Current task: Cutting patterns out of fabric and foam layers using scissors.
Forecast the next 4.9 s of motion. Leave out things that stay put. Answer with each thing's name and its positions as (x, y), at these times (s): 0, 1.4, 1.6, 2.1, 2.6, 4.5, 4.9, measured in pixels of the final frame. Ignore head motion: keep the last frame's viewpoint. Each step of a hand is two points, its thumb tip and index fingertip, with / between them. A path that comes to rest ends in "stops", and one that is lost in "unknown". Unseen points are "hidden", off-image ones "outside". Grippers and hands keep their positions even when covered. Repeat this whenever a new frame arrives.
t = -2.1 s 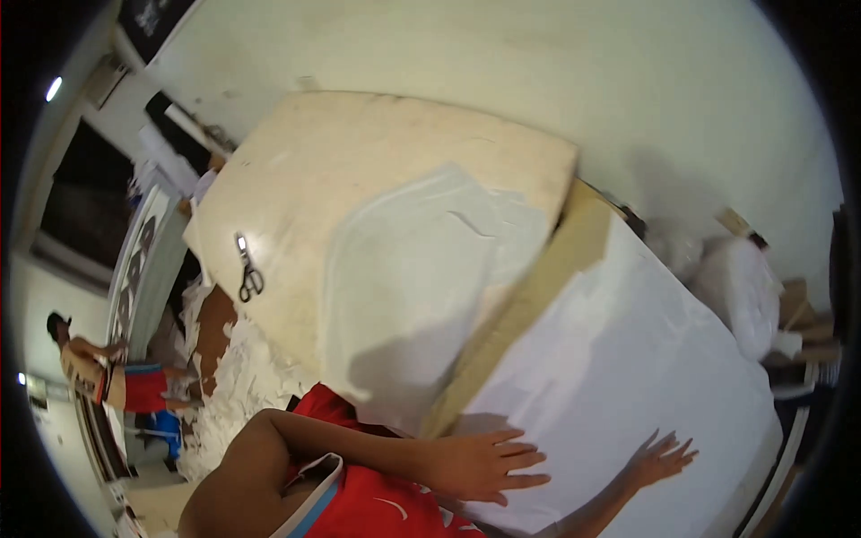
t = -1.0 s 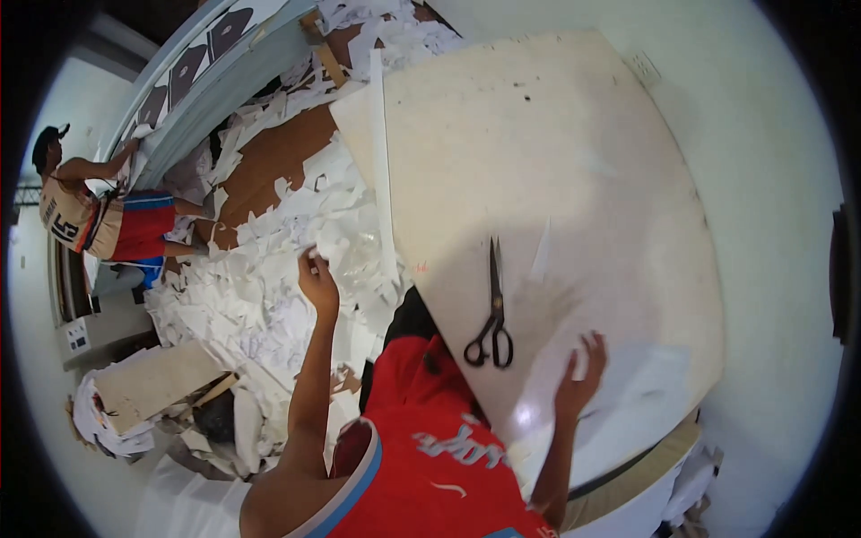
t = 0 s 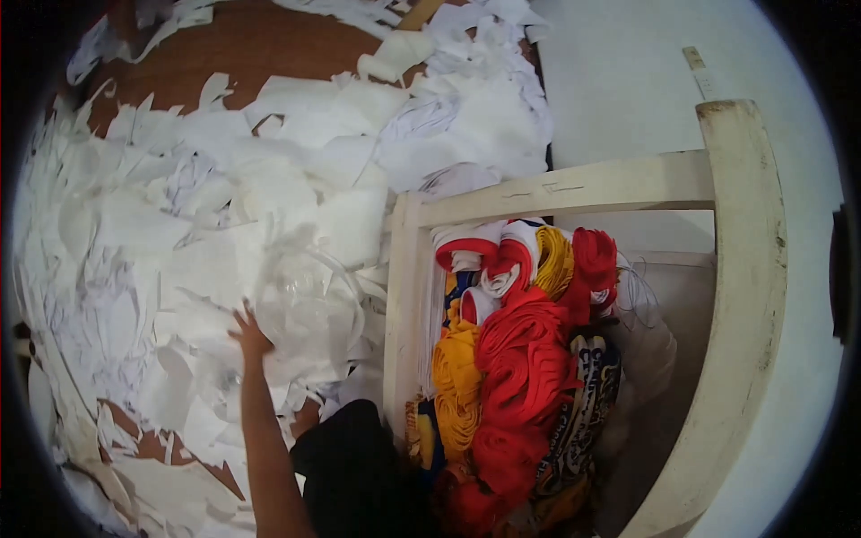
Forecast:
long white paper strip: (761, 371) (761, 371) (761, 371) (761, 371) (760, 342) (510, 358) hidden
left hand: (277, 341)/(260, 308) (258, 465)/(255, 449) (272, 439)/(262, 419) (582, 466)/(518, 437) (484, 486)/(453, 487) (339, 435)/(332, 422) (304, 415)/(295, 407)
right hand: (667, 502)/(691, 454) (668, 484)/(643, 482) (666, 481)/(642, 471) (652, 476)/(641, 469) (666, 484)/(661, 473) unknown

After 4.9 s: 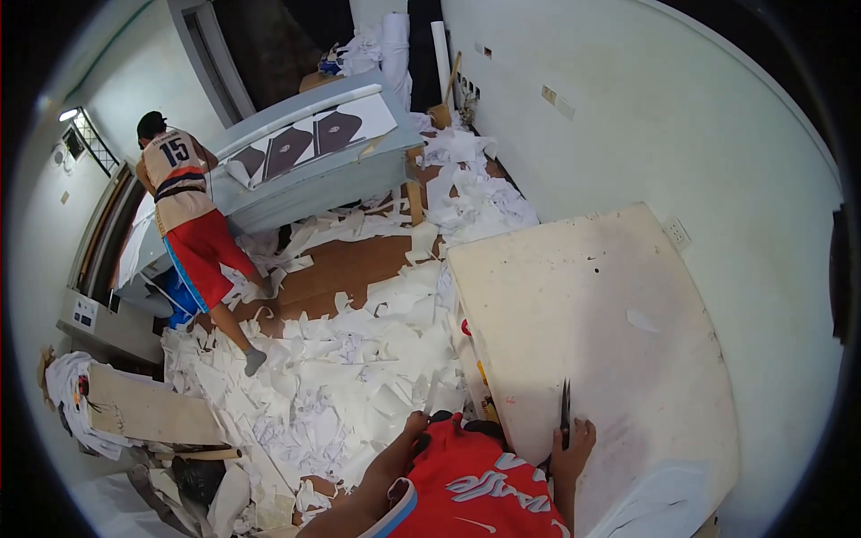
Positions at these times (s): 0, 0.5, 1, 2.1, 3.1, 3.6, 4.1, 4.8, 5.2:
curled sheet with dark jersey print: hidden hidden hidden (704, 382) (751, 459) (745, 476) (745, 496) (738, 489) (712, 490)
left hand: (429, 416)/(427, 418) (427, 410)/(426, 410) (428, 411)/(428, 414) (421, 416)/(414, 410) (532, 398)/(543, 375) (614, 410)/(628, 403) (606, 397)/(611, 392) (600, 360)/(601, 357) (671, 395)/(676, 382)
right hand: (560, 431)/(579, 422) (553, 434)/(580, 421) (554, 431)/(580, 420) (549, 431)/(575, 422) (719, 431)/(736, 416) (706, 432)/(717, 422) (722, 434)/(729, 431) (722, 485)/(711, 503) (647, 529)/(651, 522)

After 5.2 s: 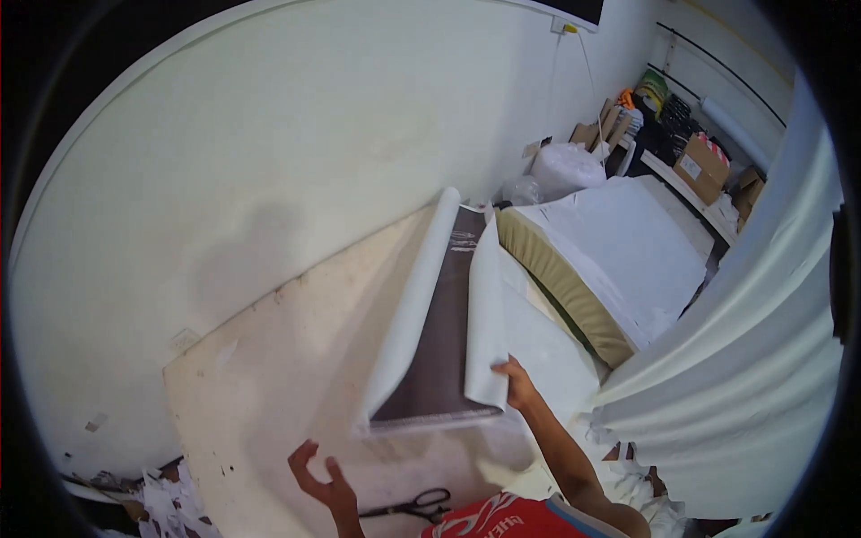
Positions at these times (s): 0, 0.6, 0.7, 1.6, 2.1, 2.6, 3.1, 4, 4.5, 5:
black tailor scissors: (406, 507) (406, 507) (406, 507) (406, 507) (406, 507) (406, 507) (400, 507) (423, 518) (395, 520) (390, 504)
curled sheet with dark jersey print: (444, 323) (457, 397) (455, 401) (328, 466) (316, 460) (331, 475) (348, 470) (349, 491) (348, 500) (341, 499)
left hand: (323, 457)/(309, 445) (443, 385)/(434, 350) (429, 387)/(413, 355) (299, 475)/(287, 468) (331, 457)/(320, 457) (342, 515)/(337, 518) (349, 503)/(333, 494) (342, 502)/(312, 499) (342, 502)/(311, 500) (349, 504)/(310, 505)
right hand: (494, 366)/(487, 349) (498, 448)/(492, 432) (472, 466)/(496, 431) (416, 408)/(396, 390) (392, 452)/(377, 427) (386, 400)/(391, 367) (420, 491)/(414, 485) (449, 517)/(461, 515) (412, 520)/(429, 515) (421, 501)/(435, 491)

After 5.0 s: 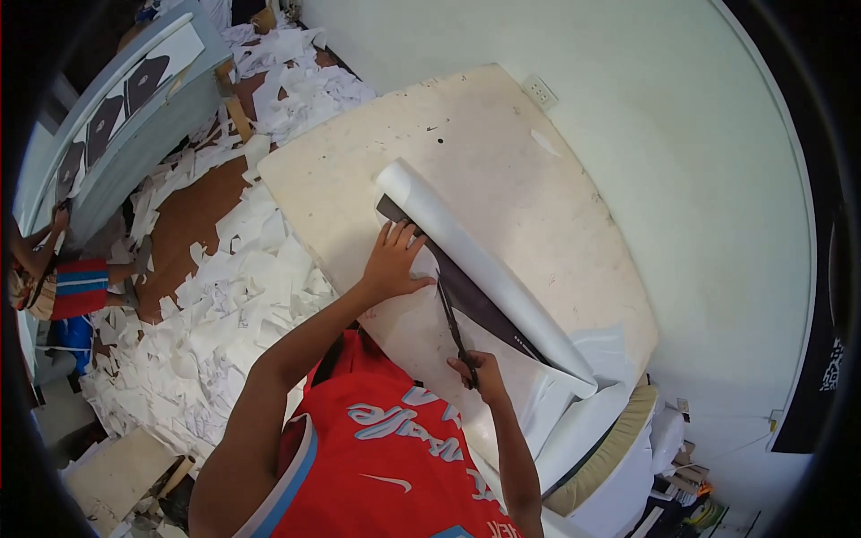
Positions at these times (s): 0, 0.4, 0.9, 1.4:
black tailor scissors: (455, 331) (459, 320) (466, 303) (466, 285)
curled sheet with dark jersey print: (484, 286) (481, 283) (479, 275) (481, 267)
right hand: (449, 360)/(459, 372) (457, 350)/(470, 360) (469, 333)/(487, 338) (472, 317)/(489, 319)

